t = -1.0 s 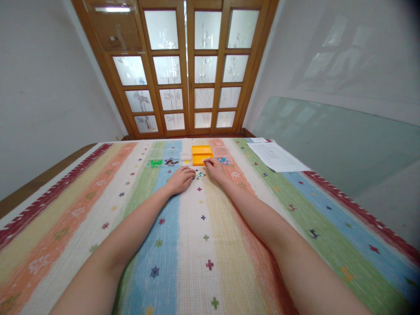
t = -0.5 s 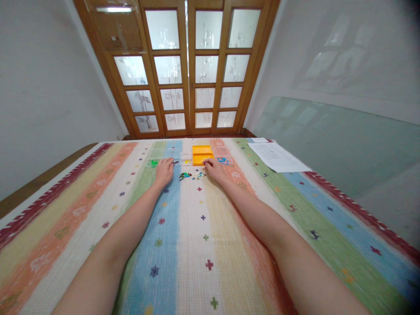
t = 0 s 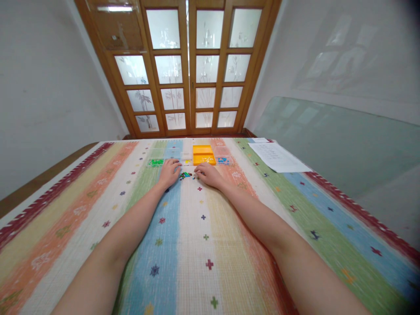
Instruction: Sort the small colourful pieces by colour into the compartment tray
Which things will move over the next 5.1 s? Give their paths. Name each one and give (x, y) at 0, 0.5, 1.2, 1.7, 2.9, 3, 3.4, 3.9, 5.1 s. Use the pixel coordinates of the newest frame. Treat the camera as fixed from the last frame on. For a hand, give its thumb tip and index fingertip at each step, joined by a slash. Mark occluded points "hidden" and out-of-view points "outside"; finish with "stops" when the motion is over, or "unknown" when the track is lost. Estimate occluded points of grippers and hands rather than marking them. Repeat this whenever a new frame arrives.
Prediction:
left hand: (179, 168)/(183, 167) (182, 170)/(185, 170) (190, 171)/(194, 169) (188, 171)/(193, 169) (194, 176)/(197, 173) (193, 176)/(195, 172) (194, 176)/(196, 172) (185, 168)/(187, 165) (185, 175)/(185, 176)
right hand: (197, 173)/(194, 173) (193, 177)/(189, 178) (197, 169)/(191, 167) (197, 166)/(192, 168) (206, 160)/(201, 165) stops

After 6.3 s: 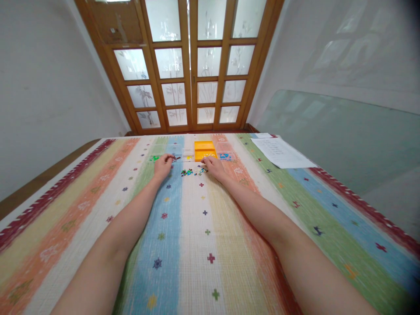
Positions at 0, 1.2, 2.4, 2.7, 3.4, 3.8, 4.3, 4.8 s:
small green piece: hidden (189, 168) (161, 155) hidden hidden hidden hidden hidden
small white piece: hidden hidden hidden hidden (196, 163) (206, 155) stops
small dark brown piece: hidden hidden hidden hidden hidden hidden (190, 170) (180, 160)
left hand: (171, 159)/(174, 158) (189, 170)/(190, 171) (160, 158)/(160, 153) (183, 166)/(185, 166) (187, 171)/(190, 173) (189, 172)/(192, 174) (189, 172)/(193, 174) (180, 161)/(184, 159)
right hand: (206, 160)/(202, 164) (205, 160)/(202, 165) (193, 171)/(189, 172) (194, 172)/(189, 171) (197, 165)/(194, 162) (209, 159)/(205, 154) stops

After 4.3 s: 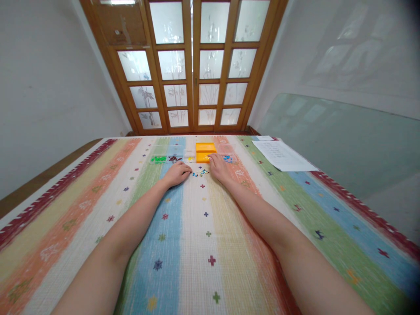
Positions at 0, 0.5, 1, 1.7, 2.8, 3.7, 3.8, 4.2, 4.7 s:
small dark brown piece: (191, 171) (182, 161) (177, 159) hidden hidden hidden hidden hidden hidden
small blue piece: hidden hidden hidden (205, 170) (218, 156) hidden hidden hidden hidden
small blue piece: hidden hidden hidden hidden hidden hidden hidden (204, 172) (210, 160)
left hand: (191, 173)/(194, 175) (181, 161)/(185, 160) (174, 162)/(177, 157) (179, 166)/(183, 164) (187, 170)/(189, 170) (195, 177)/(202, 175) (195, 176)/(200, 174) (193, 176)/(198, 173) (197, 179)/(202, 178)
right hand: (211, 159)/(207, 156) (211, 159)/(207, 157) (209, 163)/(205, 164) (207, 170)/(205, 171) (220, 158)/(216, 157) (212, 163)/(208, 163) (211, 164)/(208, 165) (207, 174)/(205, 174) (210, 162)/(211, 162)

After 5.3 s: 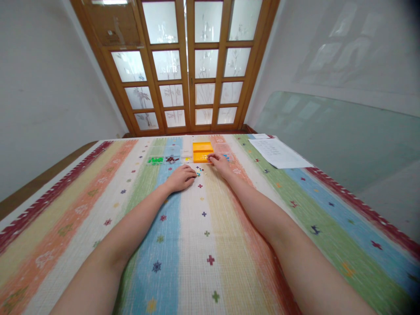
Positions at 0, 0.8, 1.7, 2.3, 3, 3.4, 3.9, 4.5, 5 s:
small blue piece: hidden hidden hidden hidden hidden hidden (205, 176) (212, 157) hidden
left hand: (195, 179)/(199, 179) (190, 176)/(193, 176) (189, 176)/(196, 175) (186, 172)/(191, 172) stops
right hand: (210, 158)/(208, 158) (196, 175)/(196, 175) (198, 171)/(196, 171) (195, 174)/(193, 176) (208, 156)/(204, 154) (208, 160)/(208, 163) (210, 183)/(209, 182) (211, 159)/(212, 157) (209, 164)/(208, 165)

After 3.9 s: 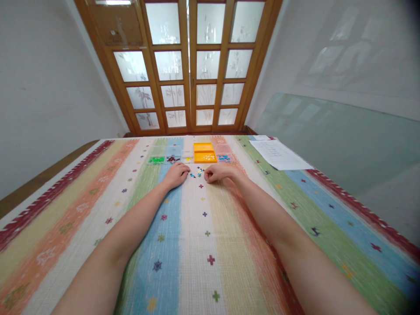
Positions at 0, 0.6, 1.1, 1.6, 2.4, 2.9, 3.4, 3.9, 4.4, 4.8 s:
small blue piece: (206, 176) (213, 157) hidden hidden hidden hidden hidden hidden hidden hidden
small blue piece: hidden hidden hidden (205, 170) (211, 160) (213, 157) hidden hidden hidden hidden
left hand: (187, 172)/(192, 172) (187, 172)/(191, 172) (187, 172)/(191, 172) (187, 172)/(191, 172) (187, 172)/(191, 172) (180, 168)/(183, 169) (181, 169)/(184, 170) (183, 177)/(185, 176) (186, 176)/(187, 173) (187, 176)/(189, 173)
right hand: (211, 183)/(209, 182) (211, 159)/(213, 158) (210, 165)/(209, 165) (209, 172)/(206, 171) (213, 163)/(212, 161) (213, 159)/(213, 158) (210, 159)/(209, 153) (210, 161)/(208, 159) (209, 161)/(206, 161) (209, 162)/(207, 163)

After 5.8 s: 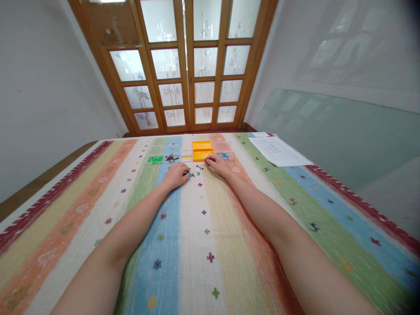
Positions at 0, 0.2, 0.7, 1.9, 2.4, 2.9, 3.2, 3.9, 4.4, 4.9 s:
small dark brown piece: hidden (188, 171) (188, 168) (186, 167) (187, 170) (188, 170) (189, 170) (173, 159) hidden hidden
left hand: (188, 175)/(190, 175) (188, 175)/(189, 175) (186, 172)/(188, 172) (185, 171)/(186, 170) (186, 172)/(189, 173) (188, 173)/(191, 174) (188, 173)/(193, 172) (171, 161)/(175, 158) (160, 161)/(162, 157) (175, 164)/(178, 162)
right hand: (207, 161)/(205, 163) (207, 161)/(205, 164) (207, 162)/(205, 164) (206, 162)/(204, 163) (206, 162)/(204, 163) (206, 162)/(204, 163) (206, 162)/(204, 164) (206, 163)/(204, 164) (201, 166)/(197, 167) (189, 180)/(183, 173)

